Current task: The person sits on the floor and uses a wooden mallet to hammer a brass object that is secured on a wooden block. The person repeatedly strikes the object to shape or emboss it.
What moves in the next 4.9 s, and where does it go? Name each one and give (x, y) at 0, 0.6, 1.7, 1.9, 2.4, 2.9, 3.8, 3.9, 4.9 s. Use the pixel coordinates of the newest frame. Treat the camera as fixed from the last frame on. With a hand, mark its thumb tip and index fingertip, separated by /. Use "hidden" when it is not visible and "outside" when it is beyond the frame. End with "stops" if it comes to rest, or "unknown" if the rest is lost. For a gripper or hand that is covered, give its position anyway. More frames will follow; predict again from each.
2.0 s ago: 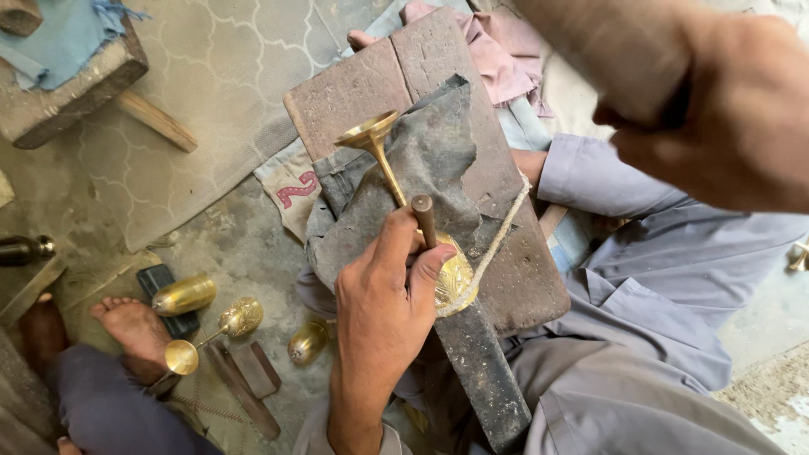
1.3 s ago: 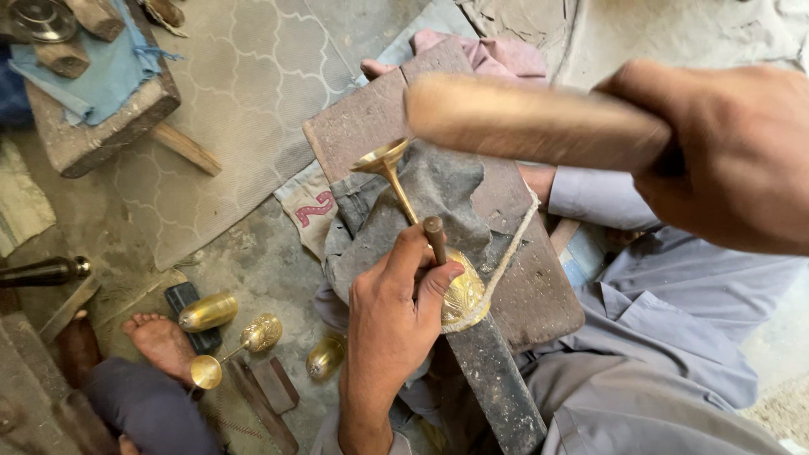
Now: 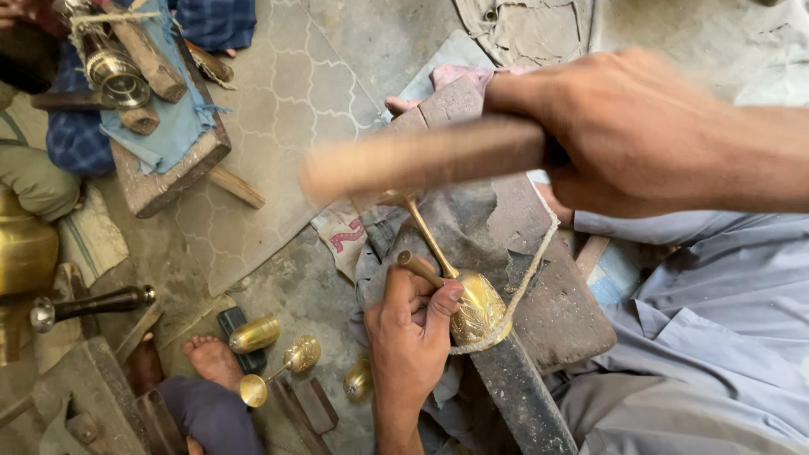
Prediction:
wooden mallet stick: (487, 149) (492, 177) outside (807, 35) (647, 249) (610, 223) (537, 242) (526, 204) (522, 174)
small metal chisel: (423, 272) (423, 277) (397, 316) (385, 351) (398, 344) (474, 303) (466, 298) stops
left hand: (456, 285)/(435, 286) (458, 286)/(433, 277) (422, 321)/(402, 302) (407, 350)/(386, 331) (425, 347)/(404, 328) (492, 308)/(469, 283) (494, 299)/(478, 286) (492, 301)/(475, 282) (492, 305)/(479, 283)
right hand: (555, 163)/(525, 137) (566, 162)/(552, 160) (567, 162)/(562, 110) (552, 164)/(556, 127) (618, 264)/(643, 237) (604, 262)/(616, 222) (574, 232)/(552, 199) (578, 218)/(557, 191) (587, 222)/(561, 201)

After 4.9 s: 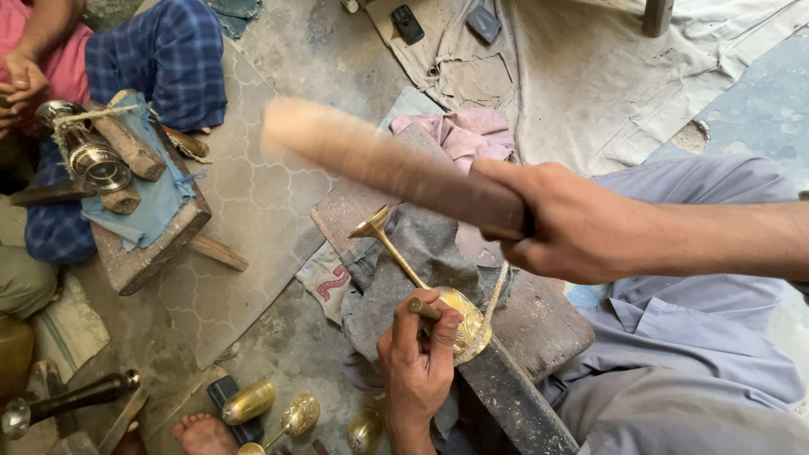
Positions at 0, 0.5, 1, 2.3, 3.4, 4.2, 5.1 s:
wooden mallet stick: (455, 192) (446, 223) (445, 232) (656, 197) (423, 273) (469, 234) (445, 280)
small metal chisel: (429, 311) (432, 309) (433, 310) (348, 349) (397, 333) (409, 335) hidden
left hand: (453, 315)/(440, 297) (455, 313)/(441, 293) (458, 314)/(443, 292) (376, 337)/(358, 325) (415, 350)/(392, 316) (422, 343)/(403, 322) (439, 346)/(438, 332)
right hand: (516, 226)/(491, 211) (505, 229)/(480, 217) (512, 235)/(487, 220) (652, 259)/(665, 220) (453, 264)/(406, 212) (511, 219)/(475, 201) (482, 267)/(444, 235)

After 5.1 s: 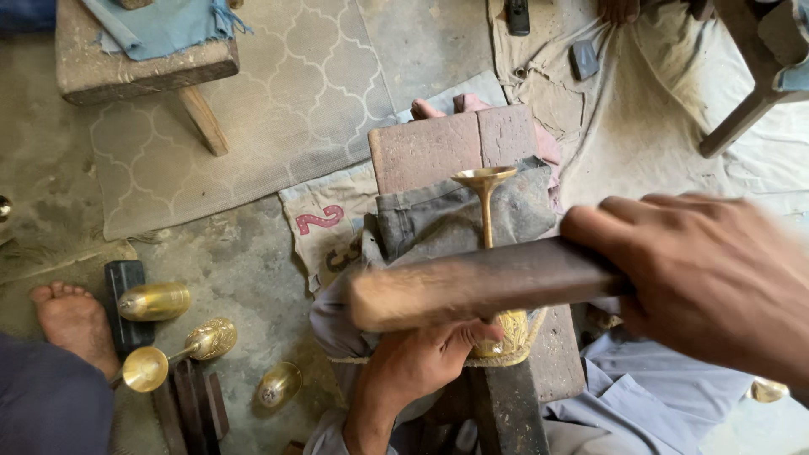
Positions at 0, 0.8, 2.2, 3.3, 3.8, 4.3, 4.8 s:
wooden mallet stick: (550, 272) (590, 254) (613, 210) (619, 157) (580, 189) (574, 185) (615, 188)
small metal chisel: hidden (490, 324) (429, 297) (456, 289) (444, 301) (449, 297) (475, 294)
left hand: (486, 333)/(489, 319) (497, 333)/(488, 311) (475, 305)/(460, 283) (486, 304)/(466, 303) (478, 302)/(459, 299) (477, 302)/(458, 306) (493, 304)/(472, 296)
right hand: (605, 274)/(581, 230) (645, 257)/(624, 214) (622, 255)/(639, 207) (603, 176)/(558, 146) (625, 175)/(572, 132) (571, 171)/(520, 156) (653, 167)/(603, 142)

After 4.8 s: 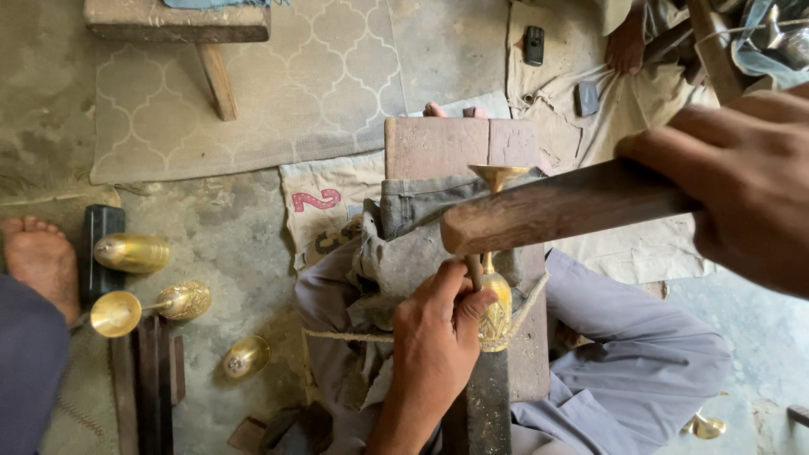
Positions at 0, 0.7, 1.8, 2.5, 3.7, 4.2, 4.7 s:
wooden mallet stick: (619, 192) (605, 179) (619, 194) (727, 106) (619, 211) (646, 249) (778, 364)
small metal chisel: (477, 276) (457, 268) (478, 262) (474, 257) (495, 264) (460, 307) (431, 343)
left hand: (493, 286)/(472, 278) (489, 280)/(464, 286) (498, 282)/(478, 272) (503, 279)/(477, 276) (510, 288)/(493, 254) (483, 288)/(461, 276) (447, 361)/(431, 322)
right hand: (656, 177)/(615, 148) (648, 168)/(601, 131) (684, 187)/(645, 142) (671, 206)/(673, 153) (663, 219)/(641, 180) (699, 273)/(683, 230) (605, 336)/(628, 307)

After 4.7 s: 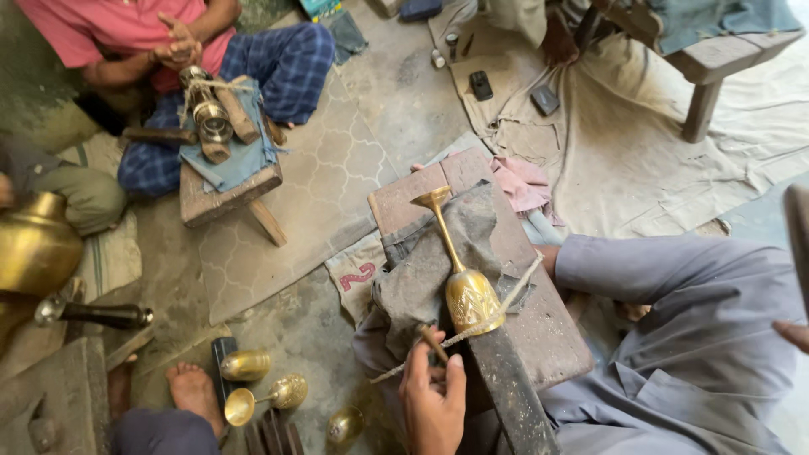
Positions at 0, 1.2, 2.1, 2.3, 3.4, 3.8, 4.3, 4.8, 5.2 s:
wooden mallet stick: (799, 246) (677, 154) (423, 204) (428, 204) (577, 158) (577, 178) (580, 185) (583, 168) (589, 202)
small metal chisel: (437, 346) (427, 326) (437, 325) (432, 313) (472, 244) (474, 244) (473, 247) stops
left hand: (454, 356)/(434, 330) (446, 343)/(436, 329) (462, 329)/(447, 318) (463, 310)/(439, 300) (492, 250)/(477, 243) (491, 249)/(478, 242) (490, 244)/(479, 237) stops
right hand: (616, 289)/(632, 253) (528, 227)/(516, 168) (455, 217)/(457, 188) (456, 217)/(458, 191) (613, 177)/(569, 157) (609, 196)/(574, 177) (596, 188)/(561, 167) (601, 172)/(570, 143) (600, 190)/(571, 169)

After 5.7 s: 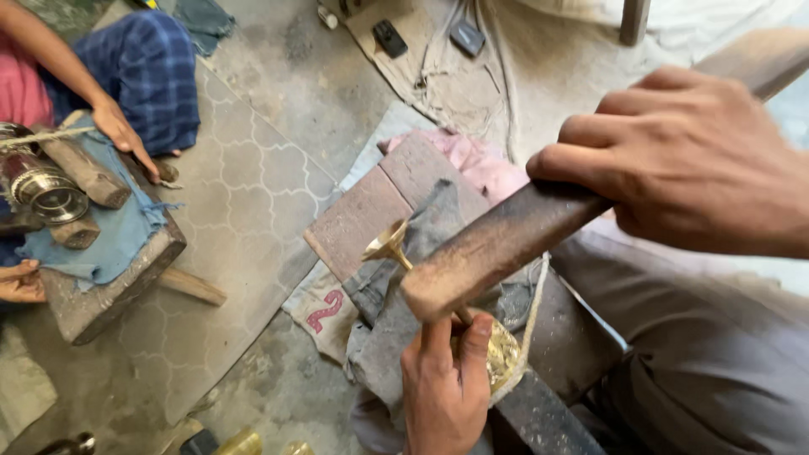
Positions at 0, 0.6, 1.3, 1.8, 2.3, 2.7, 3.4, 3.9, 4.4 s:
wooden mallet stick: (588, 190) (575, 226) (608, 163) (607, 230) (757, 142) (720, 164) (610, 211) (611, 218) (611, 206)
small metal chisel: (464, 316) (460, 332) (462, 330) (458, 334) (408, 447) (442, 302) (514, 266) (508, 270) (505, 267)
left hand: (483, 324)/(468, 306) (483, 329)/(468, 312) (478, 334)/(464, 309) (467, 354)/(455, 321) (431, 417)/(413, 398) (474, 339)/(440, 307) (520, 297)/(501, 271) stops
right hand: (586, 191)/(542, 162) (618, 231)/(577, 182) (622, 216)/(576, 171) (668, 213)/(617, 177) (734, 214)/(714, 168) (720, 220)/(714, 174) (624, 241)/(606, 202) (628, 257)/(602, 207) (639, 253)/(611, 208)

